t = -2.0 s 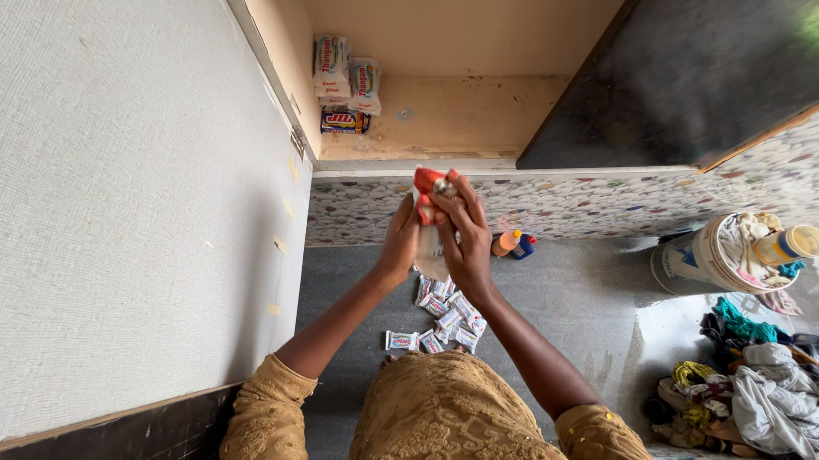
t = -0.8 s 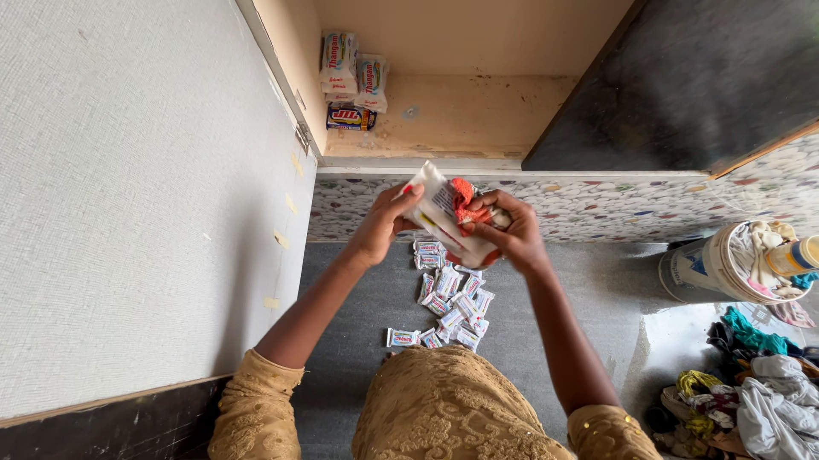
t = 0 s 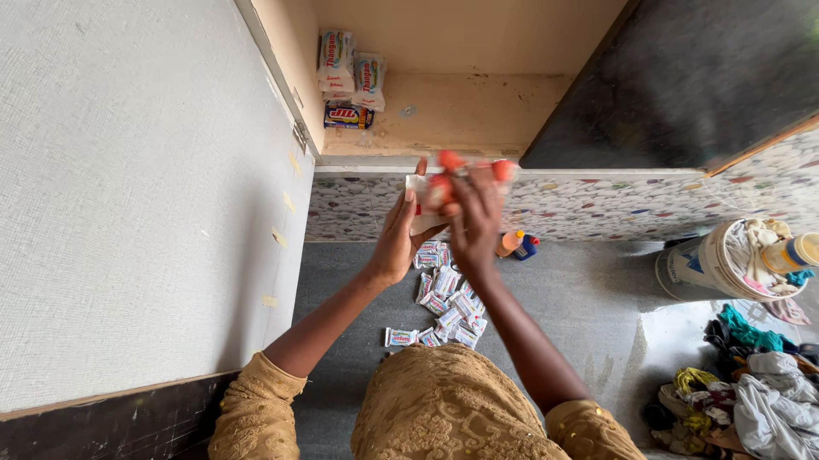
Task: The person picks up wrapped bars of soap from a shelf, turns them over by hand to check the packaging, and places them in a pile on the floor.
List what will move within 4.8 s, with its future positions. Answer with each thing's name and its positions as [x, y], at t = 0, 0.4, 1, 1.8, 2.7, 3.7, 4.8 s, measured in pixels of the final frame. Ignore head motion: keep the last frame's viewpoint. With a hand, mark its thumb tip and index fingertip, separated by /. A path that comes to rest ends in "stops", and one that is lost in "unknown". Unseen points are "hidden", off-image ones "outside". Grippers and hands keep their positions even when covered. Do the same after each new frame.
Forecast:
white wrapped Thangam soap bar: [427, 204] [430, 190] [433, 204] [437, 190] [431, 215] [439, 219] [441, 182]
red-orange patterned cloth: [458, 181] [456, 195] [477, 179] [433, 200] [457, 186] [487, 219] [450, 235]
left hand: [405, 198]/[417, 171] [409, 198]/[417, 167] [399, 201]/[420, 177] [406, 200]/[431, 180] [394, 196]/[440, 195] [387, 196]/[435, 192] [418, 200]/[428, 198]
right hand: [441, 201]/[448, 173] [437, 217]/[446, 187] [466, 197]/[477, 171] [433, 209]/[445, 201] [466, 175]/[463, 157] [475, 172]/[470, 171] [414, 249]/[405, 233]

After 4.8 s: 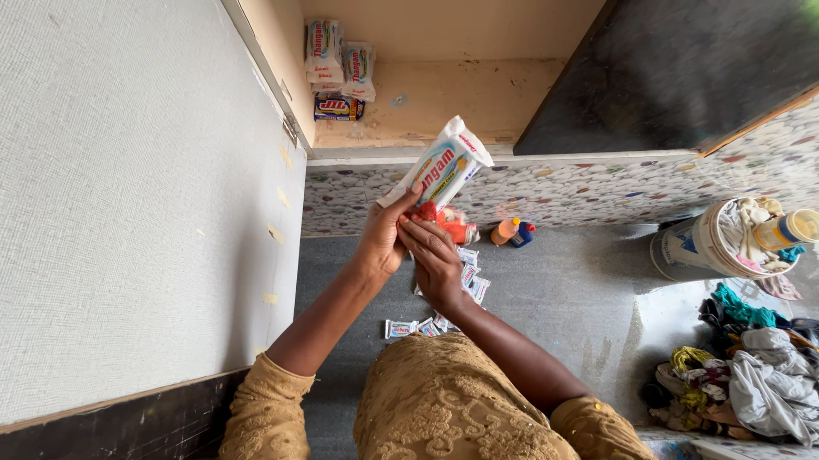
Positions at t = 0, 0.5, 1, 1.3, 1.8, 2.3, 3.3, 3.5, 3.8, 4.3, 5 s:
white wrapped Thangam soap bar: [438, 171] [453, 162] [446, 188] [446, 198] [448, 185] [443, 190] [451, 175] [445, 172] [439, 180] [418, 183] [401, 148]
red-orange patterned cloth: [448, 225] [420, 186] [505, 220] [513, 226] [495, 232] [504, 231] [497, 225] [491, 229] [489, 237] [488, 235] [442, 209]
left hand: [415, 190]/[425, 187] [405, 186]/[432, 179] [398, 189]/[425, 180] [403, 186]/[430, 180] [455, 207]/[442, 149] [442, 216]/[450, 162] [405, 181]/[421, 188] [401, 175]/[414, 181] [395, 172]/[392, 193] [387, 158]/[368, 177] [358, 112]/[365, 112]
right hand: [412, 240]/[402, 224] [424, 200]/[423, 181] [516, 165]/[505, 169] [492, 163]/[488, 176] [485, 177]/[476, 181] [478, 191]/[483, 191] [500, 158]/[492, 150] [493, 165]/[483, 157] [476, 185]/[477, 179] [481, 173]/[471, 191] [411, 167]/[409, 176]

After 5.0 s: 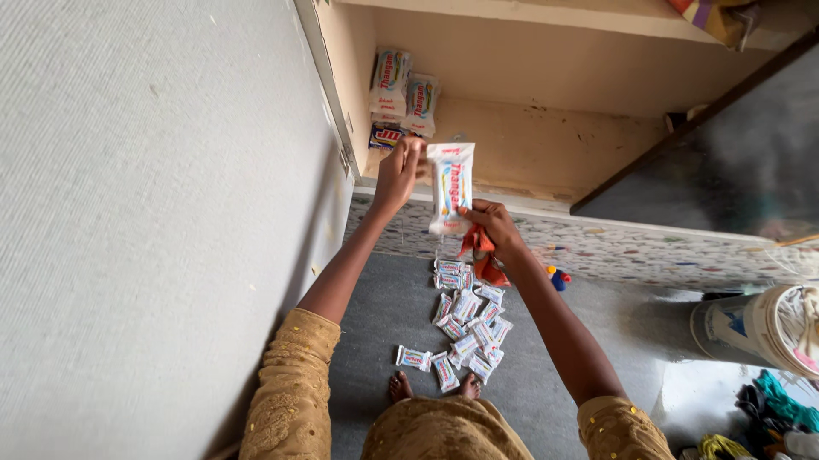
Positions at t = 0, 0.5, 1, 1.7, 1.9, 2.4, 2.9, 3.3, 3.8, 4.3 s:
white wrapped Thangam soap bar: [450, 187] [430, 111] [420, 97] [417, 90] [423, 96] stops
red-orange patterned cloth: [484, 254] [452, 180] [440, 161] [442, 155] [443, 159] [459, 218] [505, 270] [524, 298] [521, 316] [501, 312]
left hand: [418, 148]/[423, 149] [399, 187]/[391, 160] [394, 199]/[386, 175] [386, 203]/[387, 173] [392, 202]/[389, 173] [398, 214]/[392, 181] [418, 242]/[423, 216] [421, 257]/[428, 231] [446, 276]/[452, 252] [460, 290]/[468, 273]
right hand: [460, 209]/[455, 216] [437, 128]/[434, 138] [424, 109]/[426, 124] [418, 105]/[437, 109] [436, 111]/[444, 117] [457, 217]/[466, 197] [520, 263]/[508, 261] [534, 288]/[523, 287] [523, 308]/[517, 298] [501, 319]/[497, 306]

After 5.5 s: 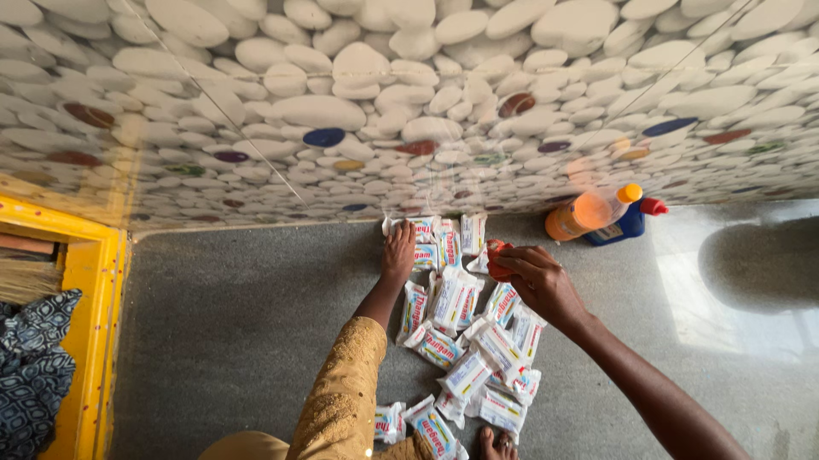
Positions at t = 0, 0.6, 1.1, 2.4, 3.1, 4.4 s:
white wrapped Thangam soap bar: [412, 229] [404, 240] [443, 232] hidden hidden hidden
red-orange patterned cloth: [500, 261] [481, 251] [472, 228] hidden hidden hidden
left hand: [411, 239]/[412, 217] [405, 232]/[402, 226] [441, 234]/[445, 243] unknown
right hand: [507, 277]/[499, 259] [493, 270]/[480, 247] [475, 230]/[476, 198] unknown

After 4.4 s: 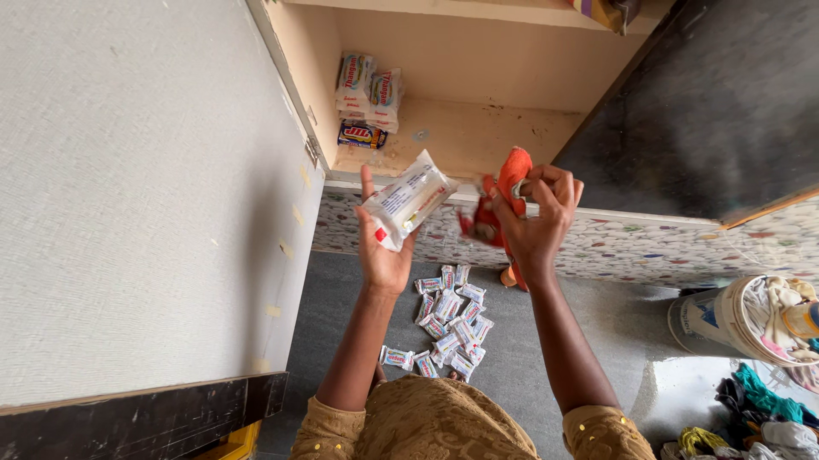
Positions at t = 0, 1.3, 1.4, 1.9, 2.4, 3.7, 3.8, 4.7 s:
white wrapped Thangam soap bar: [409, 199] [428, 228] [430, 229] [430, 222] [441, 200] [446, 217] [441, 224] [443, 209]
red-orange patterned cloth: [499, 202] [457, 249] [460, 250] [470, 248] [468, 253] [443, 242] [459, 244] [443, 266]
left hand: [352, 211]/[361, 172] [382, 217]/[402, 182] [383, 217]/[402, 180] [368, 209]/[384, 176] [404, 211]/[390, 196] [404, 222]/[430, 204] [401, 223]/[427, 198] [405, 219]/[412, 187]
right hand: [500, 195]/[516, 195] [459, 169]/[442, 192] [458, 169]/[445, 194] [497, 170]/[482, 193] [464, 199]/[469, 196] [434, 224]/[438, 194] [458, 201]/[465, 173] [444, 232]/[442, 202]

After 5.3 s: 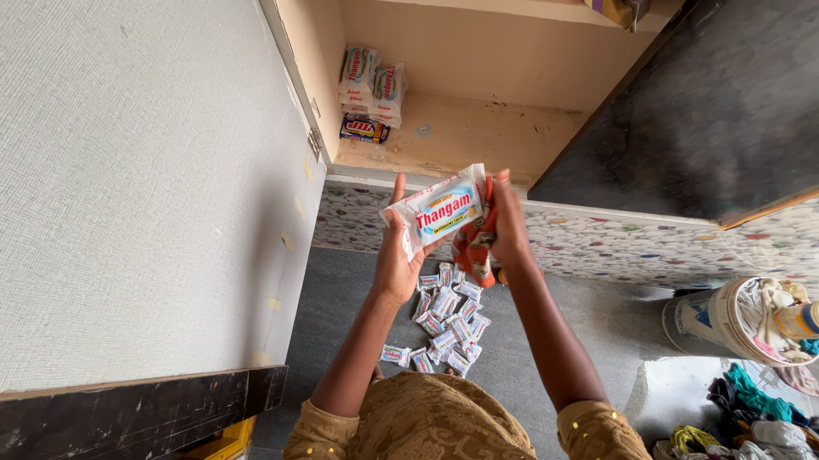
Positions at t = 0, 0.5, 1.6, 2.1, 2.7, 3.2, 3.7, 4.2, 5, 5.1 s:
white wrapped Thangam soap bar: [438, 211] [440, 201] [439, 224] [436, 212] [433, 201] [442, 205] [455, 209] [471, 251] [443, 217] [441, 212]
red-orange patterned cloth: [477, 240] [468, 244] [445, 243] [499, 215] [477, 211] [486, 226] [480, 246] [493, 187] [456, 269] [460, 260]
left hand: [386, 212]/[398, 178] [406, 211]/[383, 189] [433, 220]/[434, 191] [391, 208]/[411, 184] [400, 210]/[404, 185] [403, 209]/[416, 181] [404, 207]/[427, 177] [470, 232]/[471, 230] [442, 202]/[449, 201] [440, 198]/[447, 198]
right hand: [494, 177]/[476, 183] [482, 187]/[481, 193] [438, 202]/[445, 206] [543, 174]/[523, 184] [427, 232]/[408, 213] [419, 245]/[419, 214] [498, 175]/[479, 183] [473, 173]/[480, 182] [463, 200]/[469, 179] [463, 190]/[463, 175]

